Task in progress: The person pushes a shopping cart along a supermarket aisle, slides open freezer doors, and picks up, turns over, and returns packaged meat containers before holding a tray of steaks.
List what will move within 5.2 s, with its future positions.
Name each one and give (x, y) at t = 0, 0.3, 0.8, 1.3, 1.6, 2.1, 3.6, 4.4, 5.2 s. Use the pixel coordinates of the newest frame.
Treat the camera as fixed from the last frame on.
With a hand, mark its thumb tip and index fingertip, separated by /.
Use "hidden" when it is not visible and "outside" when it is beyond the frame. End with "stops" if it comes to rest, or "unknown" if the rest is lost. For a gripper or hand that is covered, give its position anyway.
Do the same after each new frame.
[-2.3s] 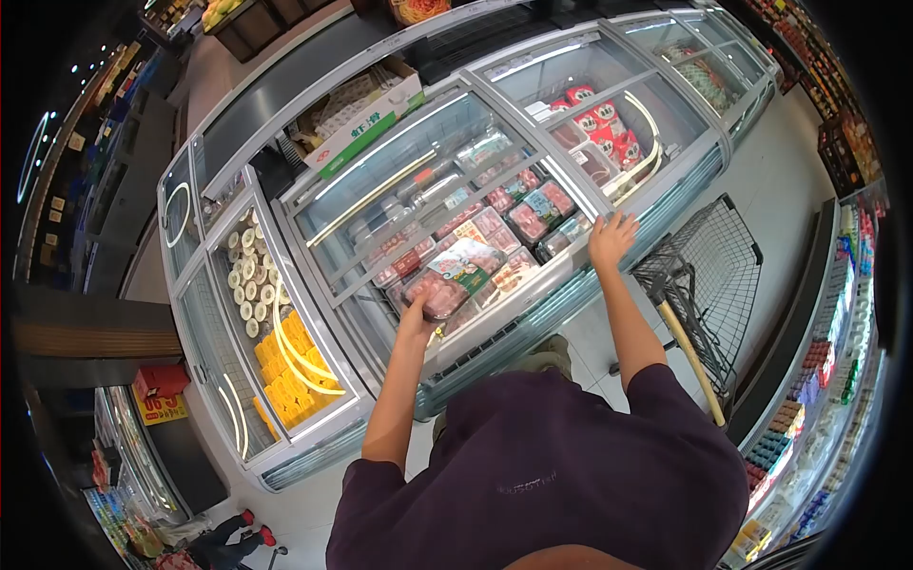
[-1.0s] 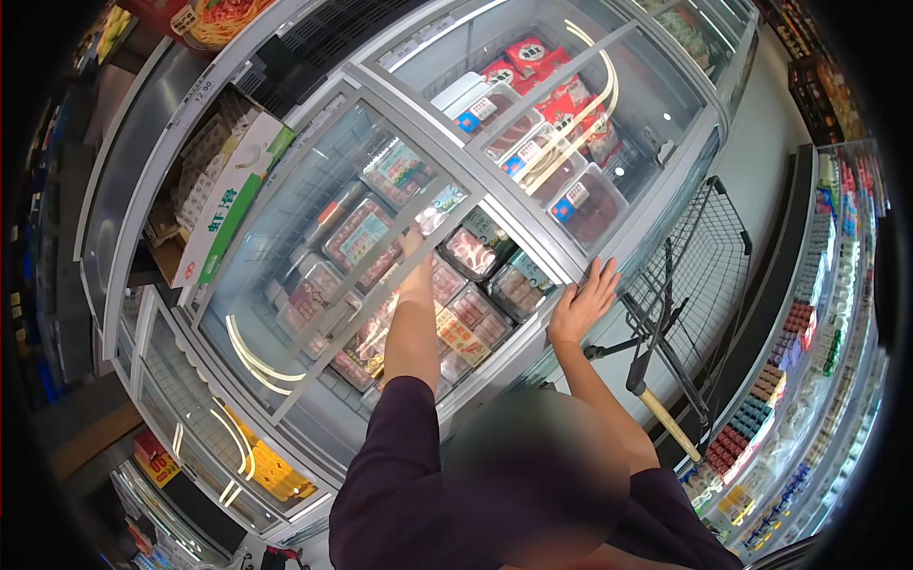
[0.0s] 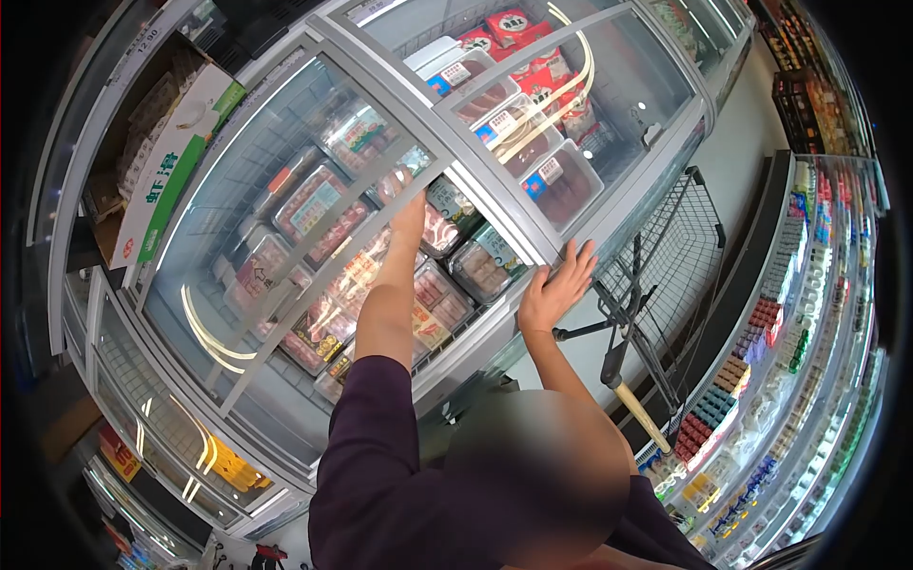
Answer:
shopping cart with wooden-colored handle: (656, 292) (656, 292) (656, 292) (656, 292) (656, 292) (656, 292) (656, 292) (656, 292) (679, 280)
sliding glass freezer door: (274, 225) (274, 225) (274, 225) (246, 251) (254, 265) (329, 360) (353, 334) (352, 306) (352, 306)
left hand: (419, 194)/(418, 177) (415, 198)/(430, 172) (437, 212)/(423, 186) (289, 321)/(253, 304) (315, 321)/(277, 313) (407, 412)/(359, 397) (432, 436)/(402, 429) (634, 413)/(653, 394) (685, 367)/(667, 370)
right hand: (548, 271)/(574, 243) (547, 270)/(574, 242) (545, 271)/(573, 243) (549, 270)/(573, 247) (550, 270)/(575, 250) (557, 263)/(580, 241) (532, 446)/(532, 434) (607, 425)/(602, 411) (631, 428)/(629, 419)

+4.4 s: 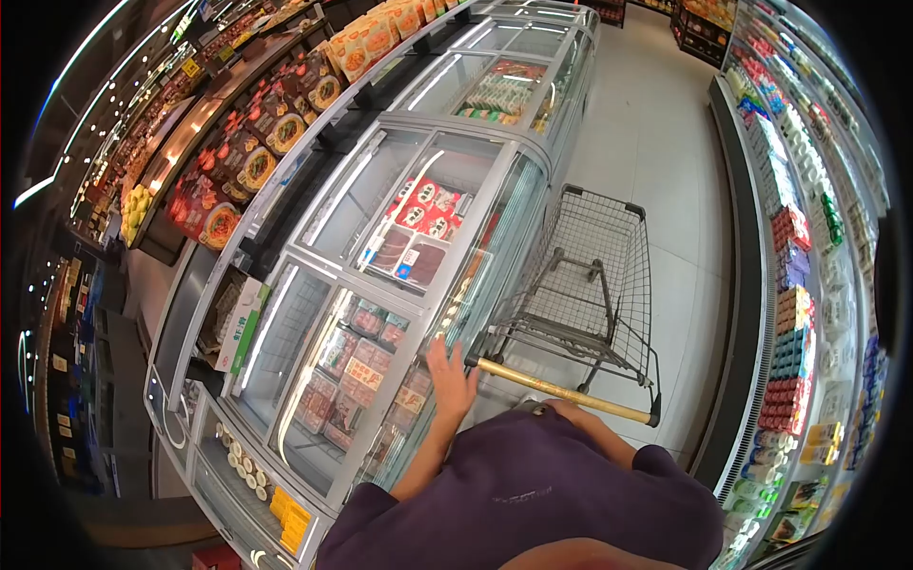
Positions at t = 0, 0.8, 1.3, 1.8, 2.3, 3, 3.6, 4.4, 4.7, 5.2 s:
shopping cart with wooden-colored handle: (588, 285) (592, 273) (595, 240) (601, 221) (611, 198) (612, 169) (608, 164) (591, 167) (591, 168) (579, 165)
sliding glass freezer door: (432, 214) (432, 214) (432, 214) (432, 214) (432, 214) (436, 204) (413, 198) (372, 188) stops
left hand: (476, 369)/(458, 343) (548, 326)/(539, 338) (544, 292)/(543, 282) (544, 258)/(547, 240) (538, 224)/(531, 202) (485, 219)/(469, 204) (449, 200)/(438, 191) (430, 265)/(423, 265) (405, 273)/(396, 281) (391, 274)/(390, 289)
right hand: (545, 416)/(541, 408) (555, 405)/(556, 401) (569, 297)/(572, 291) (590, 259)/(593, 271) (589, 222)/(592, 232) (580, 188)/(587, 201) (577, 180)/(584, 192) (577, 190)/(581, 196) stops

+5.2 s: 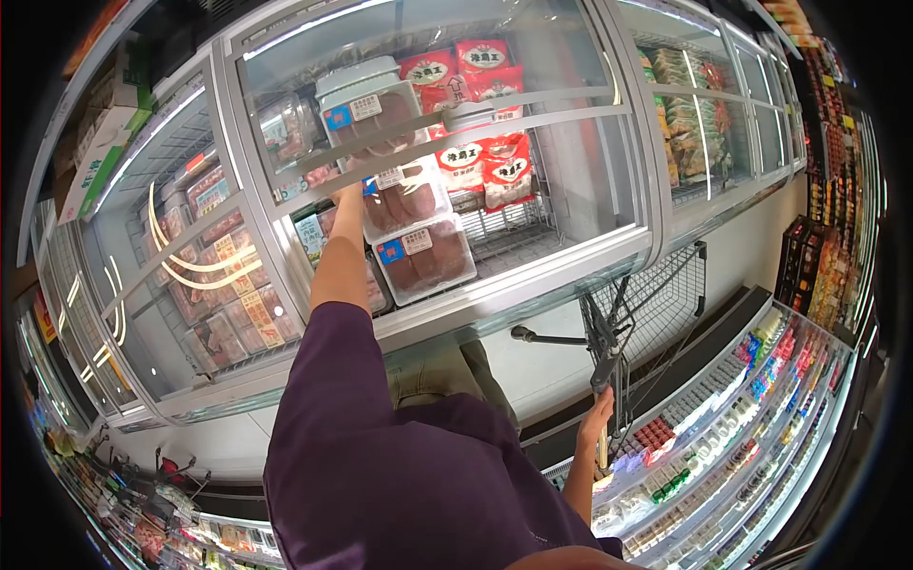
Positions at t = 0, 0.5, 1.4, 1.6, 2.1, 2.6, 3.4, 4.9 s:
white tray of sirloin steaks: (374, 124) (374, 123) (407, 182) (434, 201) (567, 330) (693, 502) outside outside
shopping cart with wooden-colored handle: (645, 321) (645, 317) (650, 333) (649, 337) (670, 409) (608, 417) stops
left hand: (350, 158)/(336, 168) (338, 152)/(328, 161) (384, 179)/(392, 183) (401, 218)/(406, 222) (498, 370)/(504, 329) outside/(658, 544) outside outside
right hand: (608, 391)/(602, 386) (610, 390)/(603, 384) (612, 388)/(607, 379) (616, 393)/(623, 383) (632, 447)/(641, 427) outside/(697, 531) outside outside

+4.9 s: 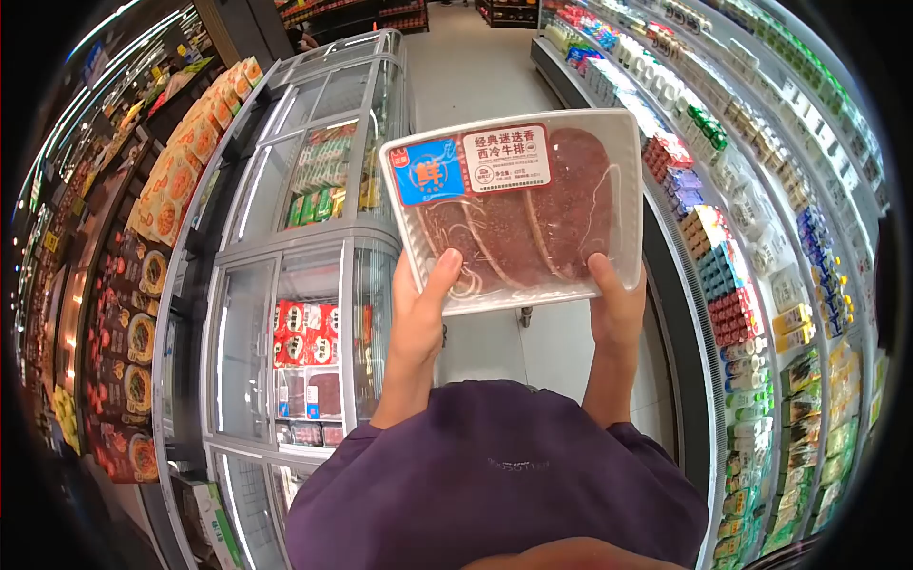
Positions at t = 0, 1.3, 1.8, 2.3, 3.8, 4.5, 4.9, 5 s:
white tray of sirloin steaks: (516, 211) (492, 206) (511, 215) (527, 227) (329, 222) (264, 255) (260, 271) (258, 274)
left hand: (453, 255)/(449, 225) (442, 267)/(424, 223) (468, 289)/(434, 231) (490, 305)/(450, 246) (297, 277)/(293, 261) (243, 317)/(241, 300) (242, 338)/(236, 323) (242, 339)/(236, 324)
right hand: (592, 261)/(599, 221) (579, 238)/(583, 198) (598, 247)/(595, 208) (610, 253)/(603, 216) (401, 209)/(402, 186) (323, 222)/(320, 200) (318, 240)/(315, 216) (319, 240)/(317, 218)

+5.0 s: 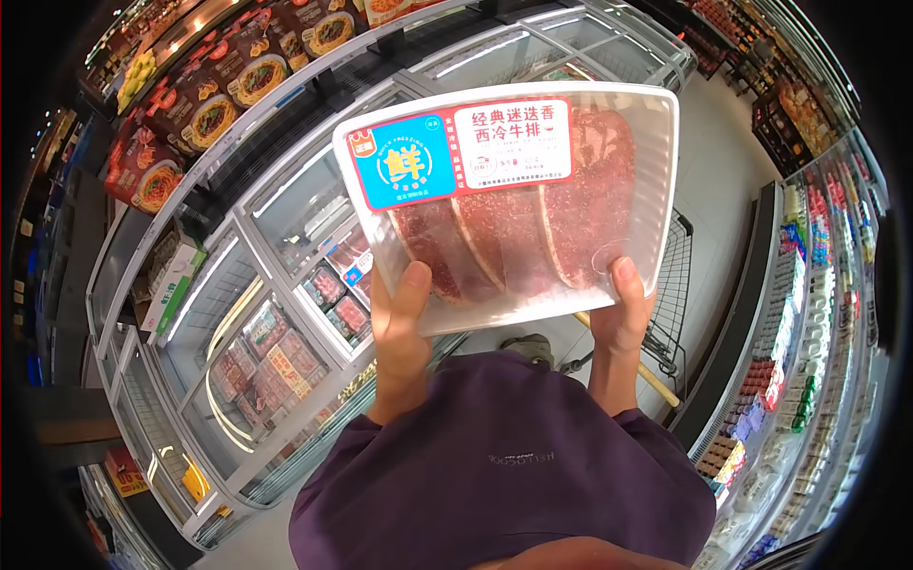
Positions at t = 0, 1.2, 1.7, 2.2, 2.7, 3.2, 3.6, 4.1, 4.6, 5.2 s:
white tray of sirloin steaks: (511, 204) (511, 263) (505, 270) (520, 268) (514, 277) (521, 280) (526, 279) (523, 276) (528, 260) (524, 270)
left hand: (418, 268)/(412, 217) (343, 323)/(396, 270) (339, 327)/(386, 276) (359, 326)/(406, 266) (348, 331)/(399, 270) (352, 333)/(411, 276) (350, 326)/(408, 270) (347, 323)/(402, 271) unknown
right hand: (622, 265)/(616, 213) (627, 330)/(625, 274) (625, 337)/(624, 279) (635, 336)/(635, 278) (628, 348)/(628, 283) (625, 369)/(638, 291) (624, 370)/(639, 293) (625, 369)/(639, 289) stops

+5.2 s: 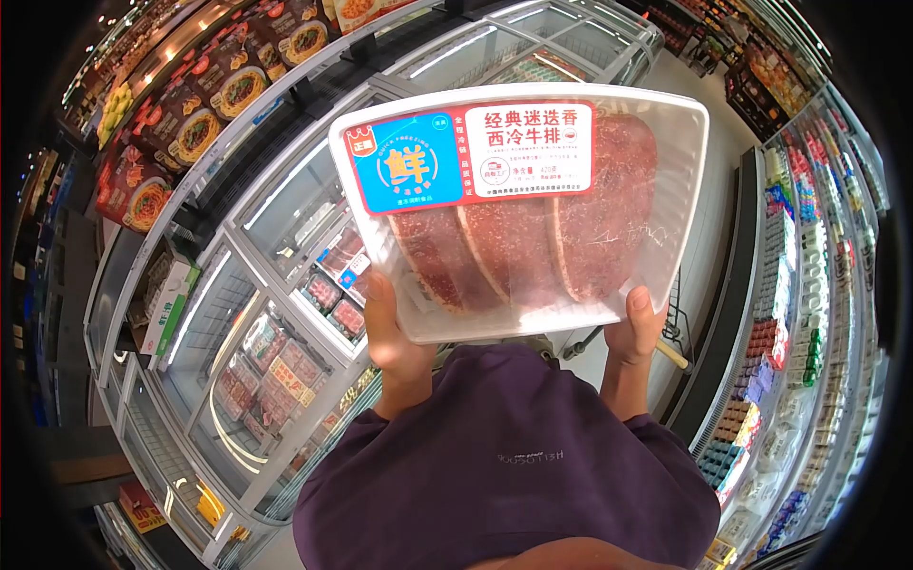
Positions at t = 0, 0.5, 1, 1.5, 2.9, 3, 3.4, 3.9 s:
white tray of sirloin steaks: (521, 211) (520, 211) (520, 210) (519, 225) stops
left hand: (355, 276)/(404, 221) (356, 276)/(403, 221) (358, 277)/(404, 224) (346, 295)/(390, 236) stops

